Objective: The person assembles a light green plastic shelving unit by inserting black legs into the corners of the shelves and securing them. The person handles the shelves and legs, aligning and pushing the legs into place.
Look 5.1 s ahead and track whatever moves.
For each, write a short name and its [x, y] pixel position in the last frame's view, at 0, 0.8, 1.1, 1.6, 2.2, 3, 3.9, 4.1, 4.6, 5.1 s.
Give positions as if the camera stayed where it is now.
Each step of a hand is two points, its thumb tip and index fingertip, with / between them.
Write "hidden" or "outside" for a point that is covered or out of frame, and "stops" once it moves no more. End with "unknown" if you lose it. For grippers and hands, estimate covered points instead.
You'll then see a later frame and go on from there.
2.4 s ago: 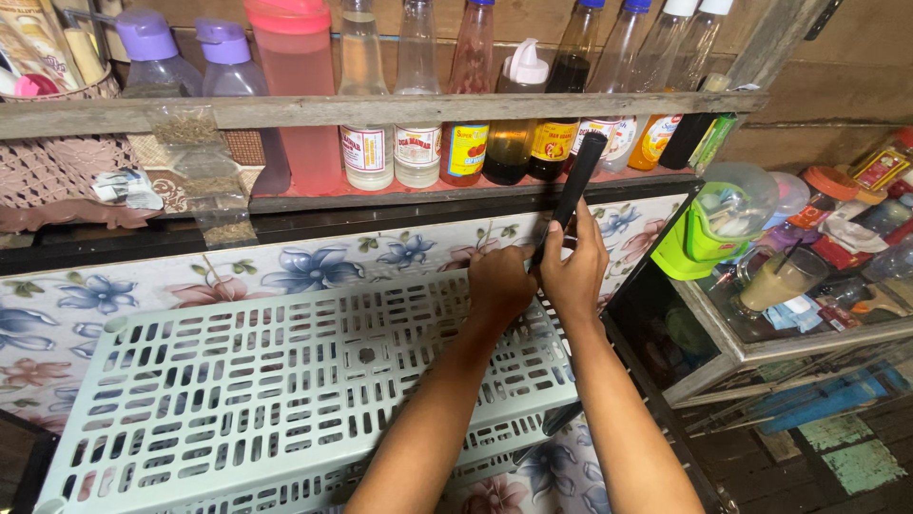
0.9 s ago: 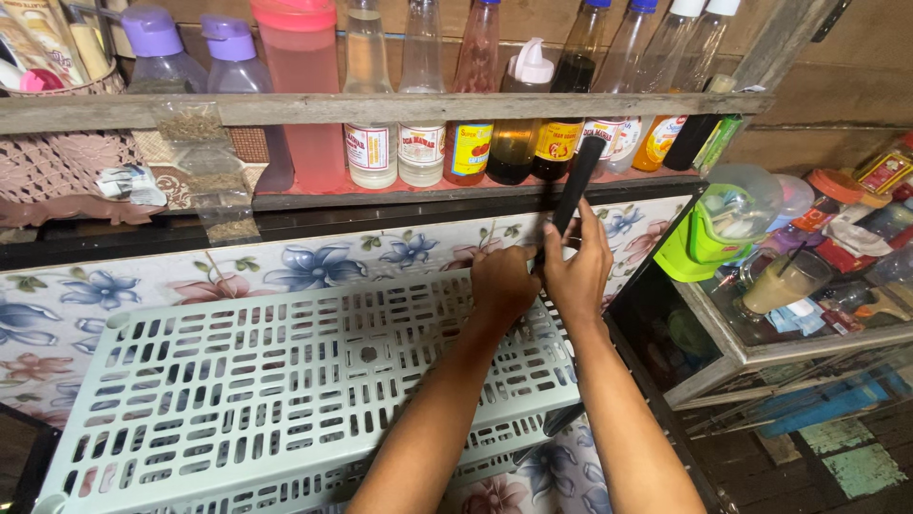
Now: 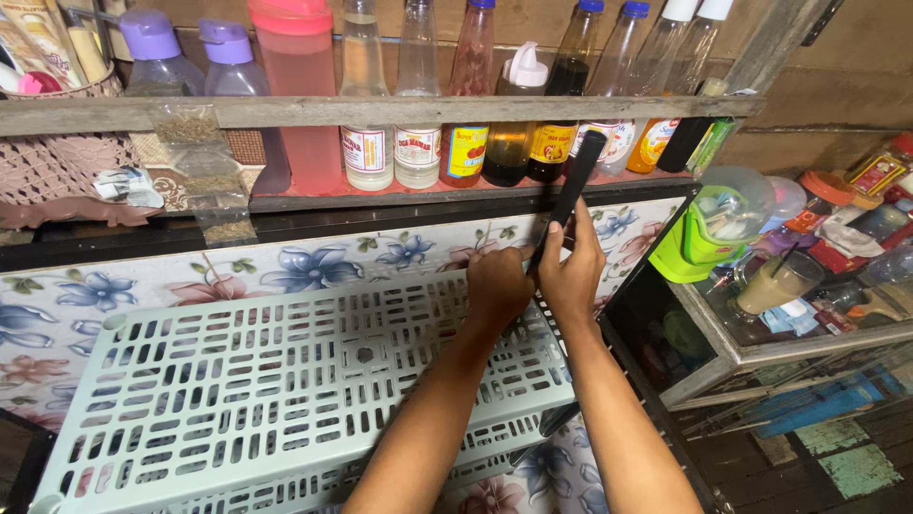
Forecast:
black plastic tube leg: [566, 201] [622, 220] [610, 236] [538, 232] [409, 289] outside outside outside outside outside
left hand: [539, 269]/[531, 253] [541, 255]/[538, 236] [536, 251]/[533, 226] [482, 226]/[448, 223] [347, 316]/[306, 302] outside outside outside outside outside
right hand: [556, 224]/[575, 192] [597, 224]/[726, 202] [647, 231]/[698, 221] [599, 251]/[615, 222] [482, 300]/[492, 263] outside outside outside outside outside

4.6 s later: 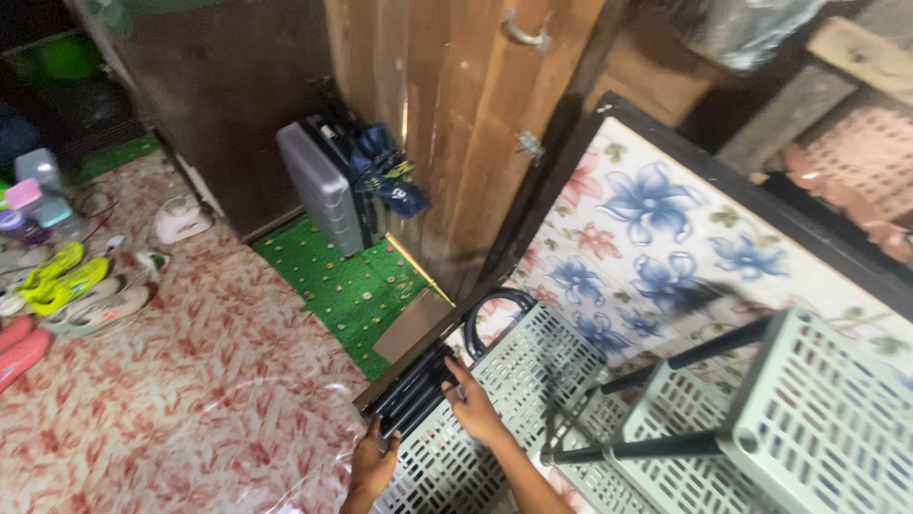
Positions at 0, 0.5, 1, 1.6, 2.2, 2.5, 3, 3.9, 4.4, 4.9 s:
left hand: [400, 425]/[378, 404] [633, 449]/[635, 390] outside/[850, 461] outside/[863, 483] [847, 423]/[816, 355] [865, 378]/[826, 311] [885, 446]/[855, 348] outside [724, 448]/[784, 426] [746, 450]/[732, 388]
right hand: [442, 383]/[445, 355] [721, 498]/[741, 440] outside outside outside outside outside outside outside outside

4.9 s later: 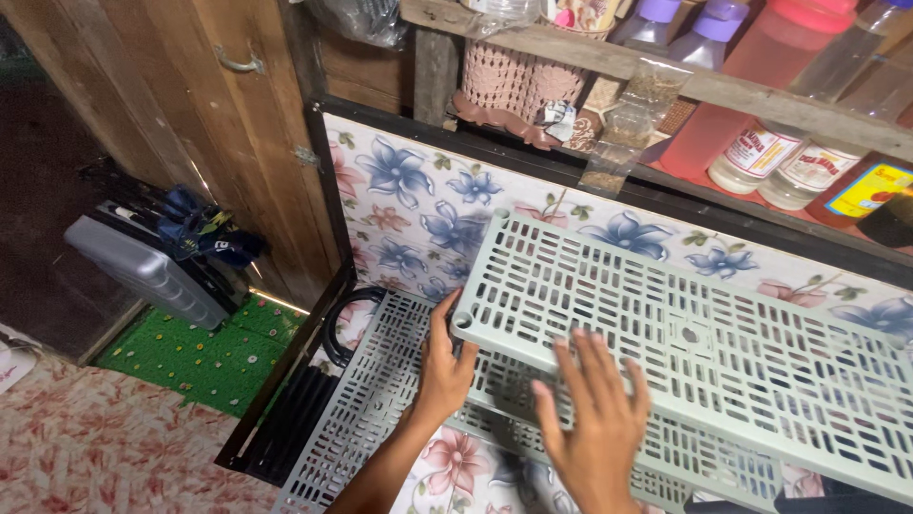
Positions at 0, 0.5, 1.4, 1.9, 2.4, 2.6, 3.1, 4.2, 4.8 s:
light green slotted plastic shelf: [690, 336] [683, 332] [679, 331] [674, 329] [673, 331] [670, 330] [668, 326] [675, 329] [705, 329]
left hand: [475, 333]/[455, 292] [472, 344]/[464, 320] [479, 335]/[474, 321] [473, 332]/[476, 322] [473, 332]/[474, 321] [474, 328]/[475, 326] [471, 327]/[474, 330] [471, 326]/[465, 313] [488, 321]/[501, 307]
right hand: [539, 384]/[561, 344] [495, 353]/[500, 309] [496, 347]/[503, 307] [492, 345]/[499, 303] [491, 343]/[498, 302] [490, 341]/[499, 300] [490, 339]/[498, 298] [493, 346]/[498, 303] [627, 406]/[643, 360]

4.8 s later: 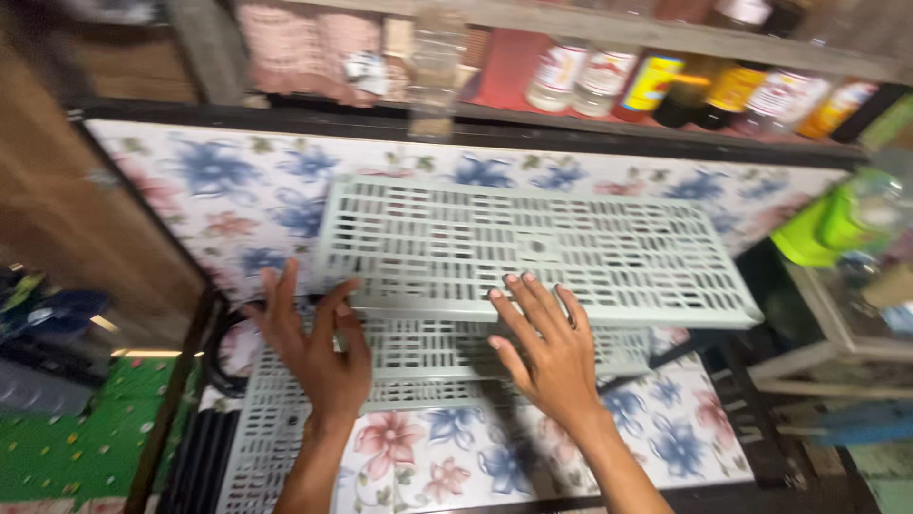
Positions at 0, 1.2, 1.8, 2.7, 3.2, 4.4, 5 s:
light green slotted plastic shelf: [538, 247] [577, 248] [569, 250] [545, 251] [537, 250] stops
left hand: [341, 304]/[352, 285] [728, 331]/[756, 303] [723, 333]/[745, 294] [726, 330]/[733, 294] [725, 328]/[730, 292] [734, 326]/[739, 288] [731, 329]/[737, 289]
right hand: [495, 338]/[495, 292] [724, 327]/[707, 312] [722, 328]/[698, 324] [717, 328]/[692, 332] [733, 334]/[692, 337] [735, 328]/[700, 347] [730, 328]/[700, 348]

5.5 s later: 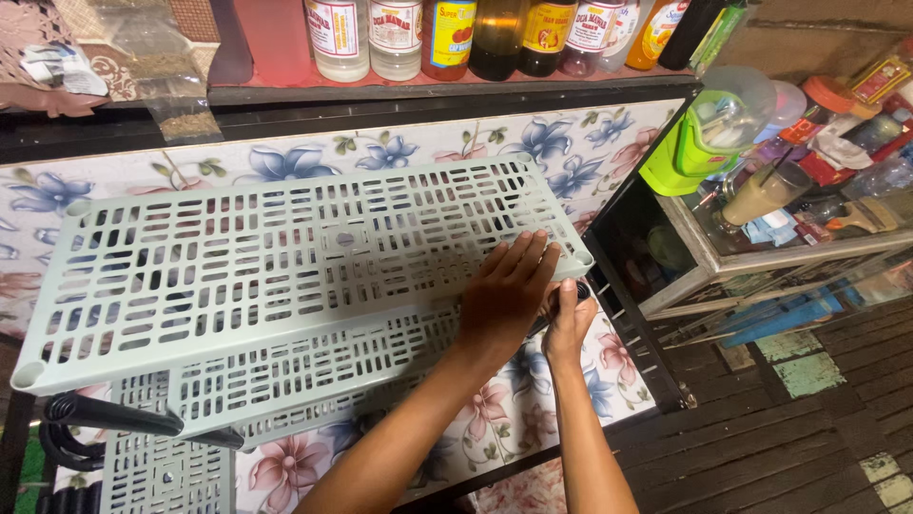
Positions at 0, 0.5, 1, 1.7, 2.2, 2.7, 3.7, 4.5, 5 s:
left hand: [553, 287]/[551, 247] [547, 298]/[548, 250] [410, 328]/[416, 258] [104, 381]/[93, 306] [121, 403]/[76, 332] outside/[21, 287] [122, 258]/[104, 217] [133, 259]/[123, 221] [133, 259]/[129, 224]
right hand: [571, 281]/[559, 312] [576, 284]/[554, 300] [574, 283]/[597, 256] [404, 328]/[418, 277] [268, 392]/[251, 314] [37, 400]/[43, 339] [93, 236]/[124, 207] [69, 233]/[112, 200] [70, 229]/[111, 199]

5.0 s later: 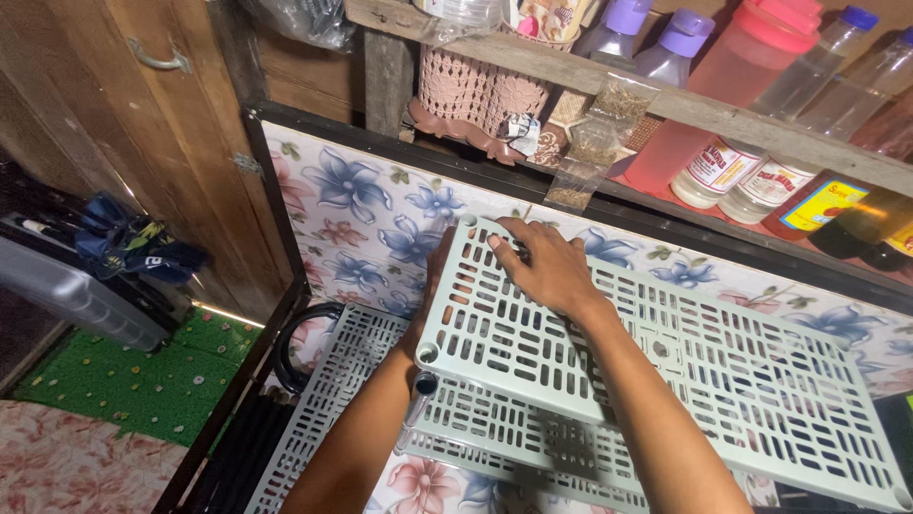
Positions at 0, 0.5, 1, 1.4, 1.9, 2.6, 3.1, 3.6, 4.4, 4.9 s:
light green slotted plastic shelf: [659, 348] [657, 347] [652, 347] [650, 344] [647, 346] [652, 345] [644, 344] [644, 344] [646, 332] [650, 337]
left hand: [483, 271]/[482, 241] [481, 270]/[483, 242] [481, 267]/[485, 242] [480, 266]/[485, 242] [469, 275]/[478, 257] [509, 263]/[493, 226] [508, 275]/[488, 230] [564, 295]/[529, 245] [818, 370]/[782, 313] [843, 377]/[808, 319]
right hand: [494, 244]/[504, 226] [494, 241]/[502, 224] [491, 242]/[500, 224] [489, 243]/[499, 223] [488, 248]/[492, 225] [508, 259]/[503, 222] [678, 325]/[672, 284] [813, 357]/[813, 319] [898, 370]/[871, 338] [853, 357]/[829, 333]

